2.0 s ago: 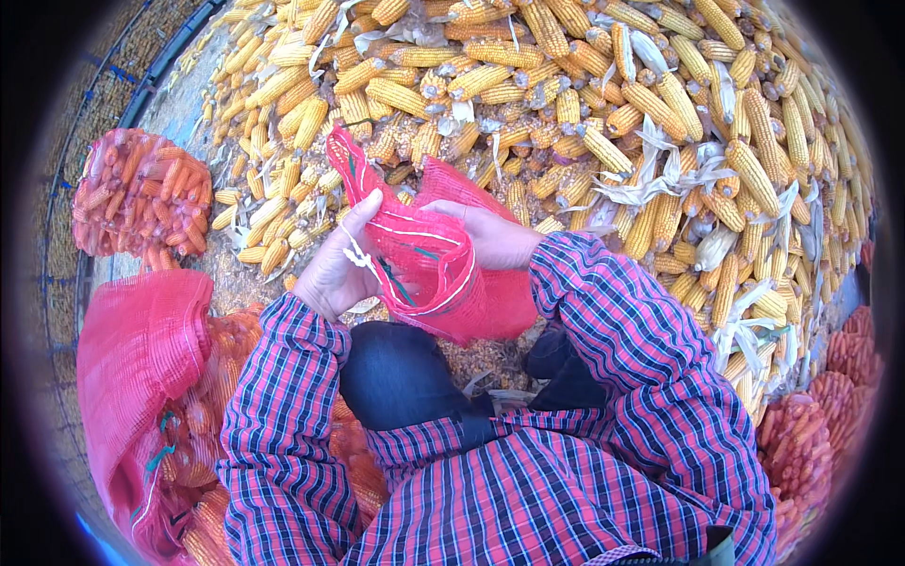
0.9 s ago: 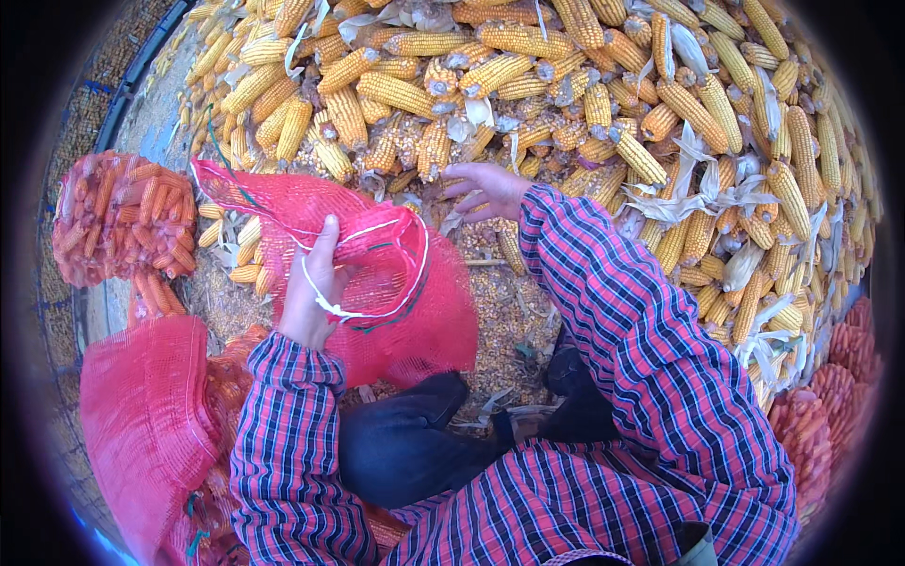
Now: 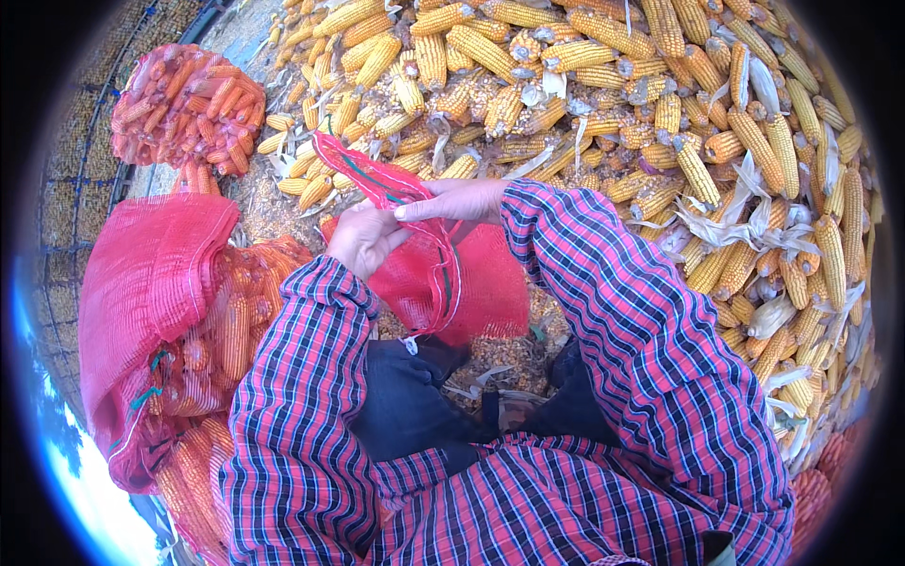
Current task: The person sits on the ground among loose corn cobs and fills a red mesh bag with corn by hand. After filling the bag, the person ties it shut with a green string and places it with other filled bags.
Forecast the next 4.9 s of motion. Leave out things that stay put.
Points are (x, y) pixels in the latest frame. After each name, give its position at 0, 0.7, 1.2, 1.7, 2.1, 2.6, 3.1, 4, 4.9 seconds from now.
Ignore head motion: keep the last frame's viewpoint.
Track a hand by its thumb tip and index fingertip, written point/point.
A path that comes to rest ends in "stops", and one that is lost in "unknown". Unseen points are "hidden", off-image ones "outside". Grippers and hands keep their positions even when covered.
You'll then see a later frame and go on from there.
red mesh bag with drawstring: (431, 262) (433, 236) (422, 218) (435, 244) (447, 239) (424, 246) (452, 248) (479, 221) (478, 226)
short orange corn cob: (502, 113) (502, 113) (482, 72) (482, 263) hidden hidden hidden (507, 261) (507, 261)
yellow corn cob with loose husk: hidden (453, 168) (453, 168) (453, 168) (453, 168) (448, 195) (460, 102) (475, 229) (475, 229)
long golden corn cob: hidden hidden (527, 176) (527, 176) hidden hidden hidden hidden (557, 221)
left hand: (396, 213)/(400, 194) (452, 233)/(434, 212) (470, 215)/(452, 189) (381, 200)/(398, 191) (423, 202)/(430, 232) (451, 242)/(441, 235) (451, 254)/(459, 223) (437, 242)/(437, 194) (438, 244)/(455, 201)
right hand: (399, 214)/(401, 202) (510, 136)/(502, 117) (471, 99)/(485, 65) (463, 253)/(470, 243) (481, 252)/(499, 259) (471, 190)/(468, 176) (476, 169)/(476, 137) (551, 204)/(568, 191) (546, 229)/(573, 204)

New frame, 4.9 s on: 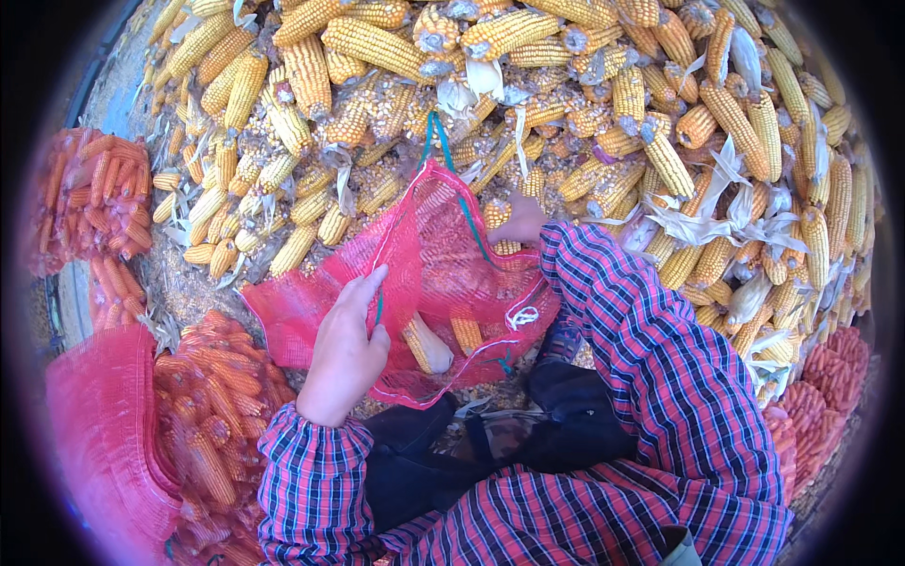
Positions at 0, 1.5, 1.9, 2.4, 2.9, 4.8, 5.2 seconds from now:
red mesh bag with drawstring: (417, 294) (423, 272) (413, 270) (417, 272) (420, 281) (406, 282) (407, 298)
long golden corn cob: (499, 226) (420, 296) stops
partly bare corn cob: hidden (499, 209) (390, 321) (390, 321) (390, 321) hidden hidden
slender yellow corn cob: hidden hidden hidden (547, 142) (448, 312) hidden hidden
orange-yellow corn cob: hidden hidden hidden hidden hidden (485, 117) (535, 139)
left hand: (376, 329)/(380, 270) (358, 338)/(352, 238) (361, 344)/(366, 253) (360, 342)/(359, 247) (352, 339)/(351, 250) (368, 340)/(370, 265) (370, 370)/(378, 274)
right hand: (489, 239)/(513, 198) (555, 214)/(553, 169) (466, 157)/(472, 141) (572, 167)/(583, 129) (534, 189)/(543, 171) (462, 140)/(487, 131) (545, 137)/(546, 136)

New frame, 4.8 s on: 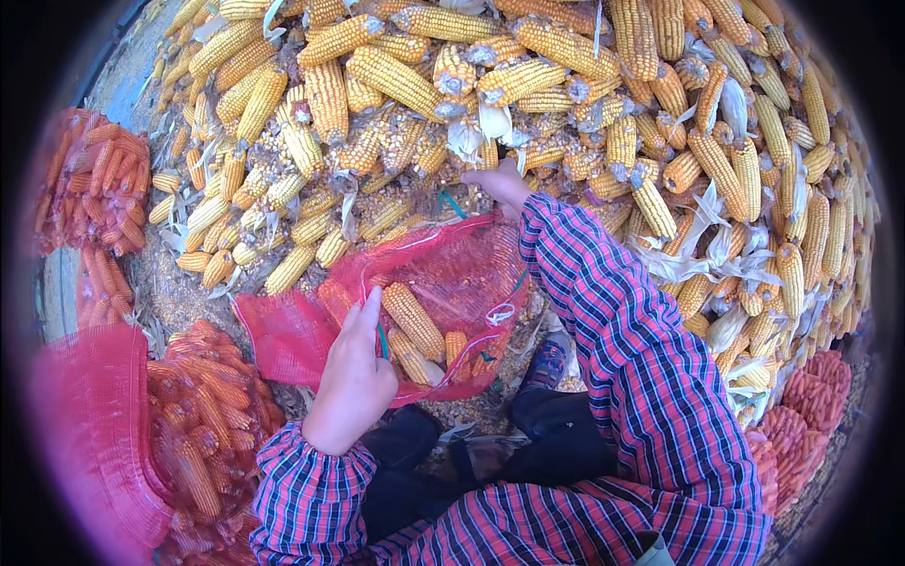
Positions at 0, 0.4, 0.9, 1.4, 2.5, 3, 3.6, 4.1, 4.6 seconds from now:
red mesh bag with drawstring: (410, 308) (415, 324) (428, 326) (422, 346) (417, 340) (402, 368) (395, 370) (364, 330) (390, 340)
orange-yellow corn cob: (488, 156) (544, 179) (445, 317) stops
pale yellow corn cob: hidden hidden hidden (529, 285) (369, 374) (369, 374) (369, 374) (369, 374) hidden
golden corn cob: hidden hidden hidden hidden (523, 240) (549, 244) (396, 335) (396, 335) hidden
corn cob with white end: hidden hidden hidden hidden hidden hidden (451, 223) (412, 240) (367, 363)
pair of large corn cobs: hidden hidden hidden hidden hidden hidden hidden (522, 224) (546, 203)
left hand: (371, 362)/(376, 290) (376, 390)/(389, 300) (378, 404)/(397, 307) (370, 414)/(378, 309) (319, 434)/(340, 326) (334, 404)/(344, 303) (312, 417)/(312, 307) (307, 356)/(281, 285) (306, 359)/(292, 281)
right hand: (462, 175)/(485, 167) (545, 181)/(544, 178) (630, 200)/(650, 173) (502, 248)/(505, 204) (535, 263)/(539, 225) (557, 262)/(568, 229) (457, 216)/(459, 207) (407, 260)/(407, 229) (482, 219)/(483, 186)

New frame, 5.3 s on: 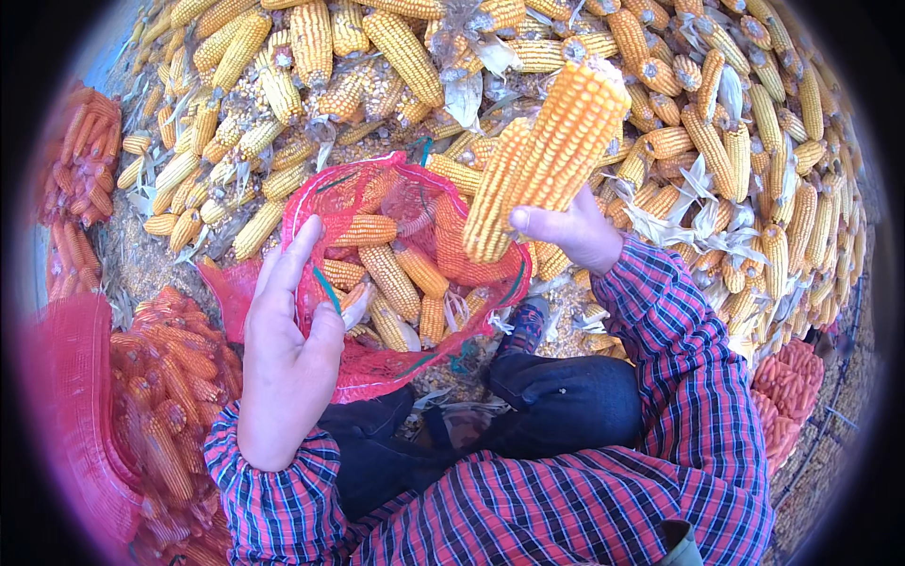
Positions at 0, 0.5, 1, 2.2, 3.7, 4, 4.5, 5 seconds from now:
pair of large corn cobs: (544, 156) (386, 268) (386, 268) (386, 268) hidden hidden hidden hidden
yellow corn cob: hidden hidden (569, 117) (310, 245) stops
long yellow corn cob: hidden hidden hidden hidden (440, 176) (469, 155) (370, 273) (332, 296)
pair of yellow corn cobs: hidden hidden hidden hidden hidden hidden (532, 210) (516, 197)
left hand: (309, 309)/(306, 222) (302, 302)/(290, 220) (292, 301)/(280, 219) (286, 307)/(284, 219) (289, 299)/(284, 217) (287, 298)/(279, 220) (285, 290)/(275, 218) (298, 297)/(291, 218)
right hand: (497, 218)/(504, 145) (468, 179)/(452, 155) (537, 149)/(544, 114) (474, 173)/(499, 140) (453, 173)/(437, 156) (477, 167)/(472, 135) (490, 173)/(500, 148) (498, 195)/(511, 157)

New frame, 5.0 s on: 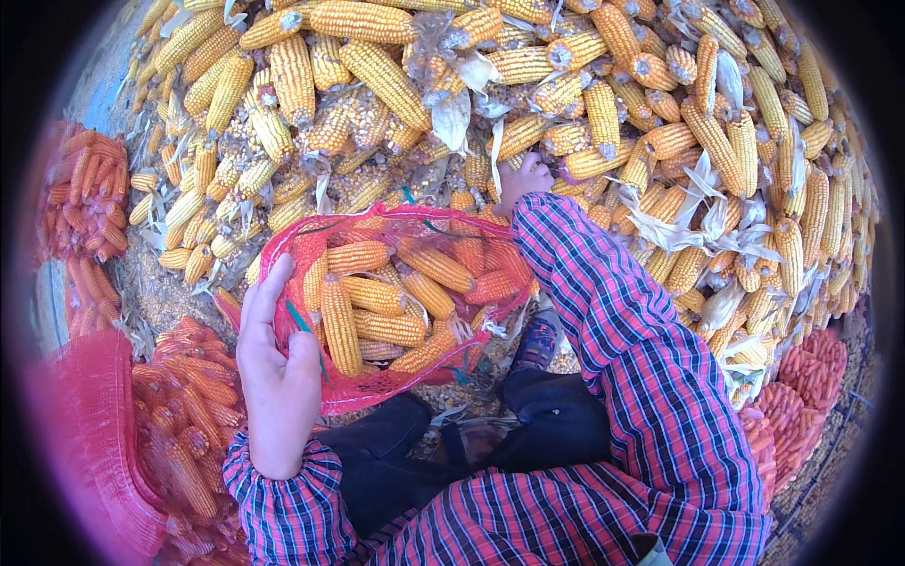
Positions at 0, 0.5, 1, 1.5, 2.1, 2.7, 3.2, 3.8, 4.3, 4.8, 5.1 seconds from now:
red mesh bag with drawstring: (389, 304) (370, 311) (348, 332) (343, 326) (366, 326) (325, 350) (352, 331) (365, 324) (315, 348) (343, 308) (343, 312)
pair of yellow corn cobs: (517, 211) (504, 201) (344, 334) (433, 302) stops
yellow and orange corn cob pair: hidden hidden (472, 231) (470, 221) (517, 212) (329, 309) (329, 324) (329, 324) hidden hidden hidden
thick orange-yellow corn cob: hidden hidden hidden hidden hidden hidden (578, 244) (518, 179) (318, 300) hidden hidden
left hand: (297, 336)/(286, 262) (301, 337)/(288, 264) (245, 335)/(218, 272) (269, 374)/(250, 279) (289, 337)/(272, 265) (191, 392)/(156, 308) (224, 329)/(189, 279) (247, 314)/(257, 302) (172, 361)/(177, 345) (266, 337)/(266, 329) (268, 336)/(271, 333)
right hand: (502, 209)/(512, 169) (511, 240)/(506, 203) (418, 309)/(406, 277) (453, 235)/(488, 203) (514, 201)/(507, 180) (342, 283)/(340, 288) (491, 286)/(481, 252) (497, 204)/(511, 166) (351, 314)/(352, 304) (433, 187)/(422, 181) (473, 200)/(458, 172)

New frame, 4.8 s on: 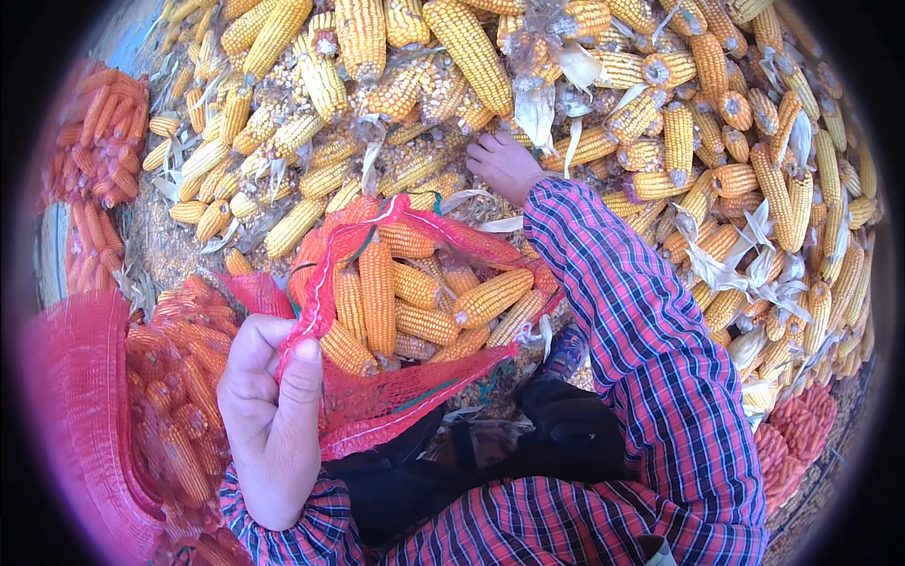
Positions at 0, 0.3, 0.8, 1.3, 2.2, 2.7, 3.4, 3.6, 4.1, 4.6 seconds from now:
red mesh bag with drawstring: (410, 318) (410, 324) (422, 361) (401, 373) (418, 339) (423, 331) (407, 333) (376, 326) (415, 341) (418, 332)
husk-covered corn cob: hidden (519, 186) (628, 223) (417, 321) (441, 318) stops
small pale corn cob: hidden hidden hidden hidden (499, 201) (508, 207) (412, 335) (412, 335) (412, 335) hidden
plump yellow corn cob: hidden hidden hidden hidden hidden hidden (432, 193) (417, 209) (527, 245) (396, 341)
left hand: (306, 344)/(306, 334) (309, 344)/(313, 339) (278, 336)/(299, 339) (251, 344)/(268, 340) (287, 363)/(283, 337) (286, 334)/(290, 313) (267, 332)/(272, 308) (273, 330)/(277, 310) (299, 319)/(308, 297) (305, 319)/(313, 303)
right hand: (486, 175)/(475, 166) (530, 197)/(521, 166) (638, 177)/(611, 183) (400, 361)/(364, 281) (509, 214)/(530, 205) (519, 211)/(512, 194) (456, 202)/(456, 195) (438, 218)/(440, 193) (555, 269)/(556, 217) (505, 61)/(542, 12)

